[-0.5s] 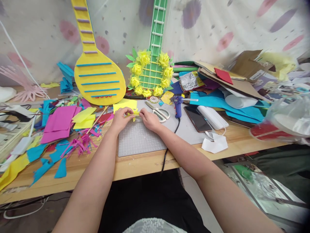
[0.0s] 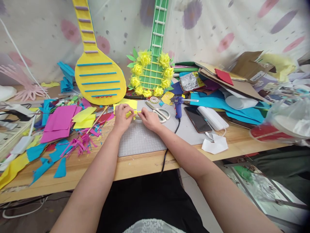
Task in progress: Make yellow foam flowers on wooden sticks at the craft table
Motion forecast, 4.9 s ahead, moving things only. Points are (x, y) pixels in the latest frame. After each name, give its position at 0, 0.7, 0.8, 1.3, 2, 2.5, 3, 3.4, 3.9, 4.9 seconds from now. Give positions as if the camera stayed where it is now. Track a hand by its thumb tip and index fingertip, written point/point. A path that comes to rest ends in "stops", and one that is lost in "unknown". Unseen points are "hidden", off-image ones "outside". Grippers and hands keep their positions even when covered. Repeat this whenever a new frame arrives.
right hand: (138, 113)/(140, 115) (139, 113)/(141, 115) (141, 110)/(142, 110) (146, 107)/(146, 105) (141, 111)/(140, 112) (141, 111)/(140, 114) (141, 112)/(140, 115) (141, 111)/(141, 115) (143, 111)/(142, 114) (143, 112)/(141, 113)

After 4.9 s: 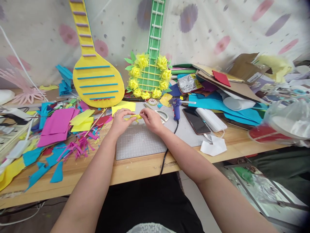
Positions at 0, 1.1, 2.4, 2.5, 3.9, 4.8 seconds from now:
yellow foam flower: (134, 117) (135, 115) (139, 108) (143, 109) (139, 111) (143, 112)
left hand: (135, 116)/(134, 115) (136, 117)/(135, 115) (134, 112)/(134, 113) (139, 114)/(138, 115) (138, 110)/(135, 113) (142, 112)/(137, 113)
right hand: (140, 114)/(140, 115) (139, 117)/(137, 116) (144, 107)/(151, 102) unknown

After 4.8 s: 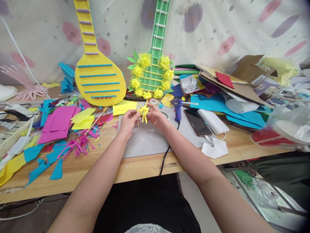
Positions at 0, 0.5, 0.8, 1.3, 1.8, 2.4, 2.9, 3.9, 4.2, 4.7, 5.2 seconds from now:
right hand: (147, 115)/(146, 105) (146, 116)/(146, 105) (145, 118)/(145, 106) (145, 119)/(144, 106) (145, 119)/(143, 107) (145, 120)/(143, 107) (144, 118)/(144, 107) (142, 119)/(142, 108) stops

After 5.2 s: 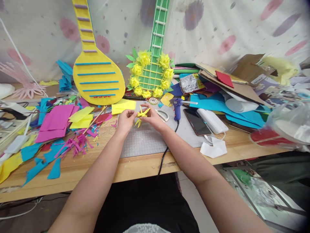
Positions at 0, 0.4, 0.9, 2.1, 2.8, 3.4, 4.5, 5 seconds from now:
yellow foam flower: (141, 115) (142, 115) (142, 114) (142, 115) (141, 114) (136, 110) stops
left hand: (138, 112)/(135, 113) (139, 111)/(136, 112) (137, 111)/(136, 112) (139, 112)/(136, 112) (139, 110)/(135, 112) (133, 105)/(131, 109) (137, 109)/(135, 110) (136, 109)/(134, 110)
right hand: (140, 119)/(141, 106) (142, 120)/(141, 106) (143, 117)/(141, 107) (143, 116)/(142, 106) (142, 118)/(142, 105) (134, 123)/(138, 114) (136, 121)/(138, 121) (137, 120)/(136, 123)

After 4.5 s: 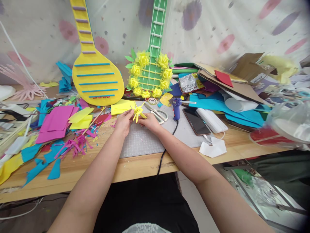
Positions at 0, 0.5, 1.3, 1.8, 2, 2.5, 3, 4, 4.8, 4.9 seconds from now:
yellow foam flower: (138, 111) (136, 112) (140, 114) (145, 117) (145, 117) (145, 117) (143, 116) (133, 110) stops
left hand: (136, 109)/(134, 110) (135, 109)/(133, 110) (139, 112)/(136, 109) (143, 115)/(142, 112) (143, 116)/(142, 113) (145, 115)/(144, 113) (142, 115)/(142, 113) (134, 109)/(130, 110) stops
right hand: (135, 121)/(137, 121) (136, 121)/(135, 123) (143, 117)/(142, 112) (144, 111)/(146, 108) (144, 112)/(146, 109) (143, 113)/(146, 111) (144, 111)/(147, 109) (138, 123)/(137, 119) (138, 119)/(139, 122) (137, 120)/(137, 123)

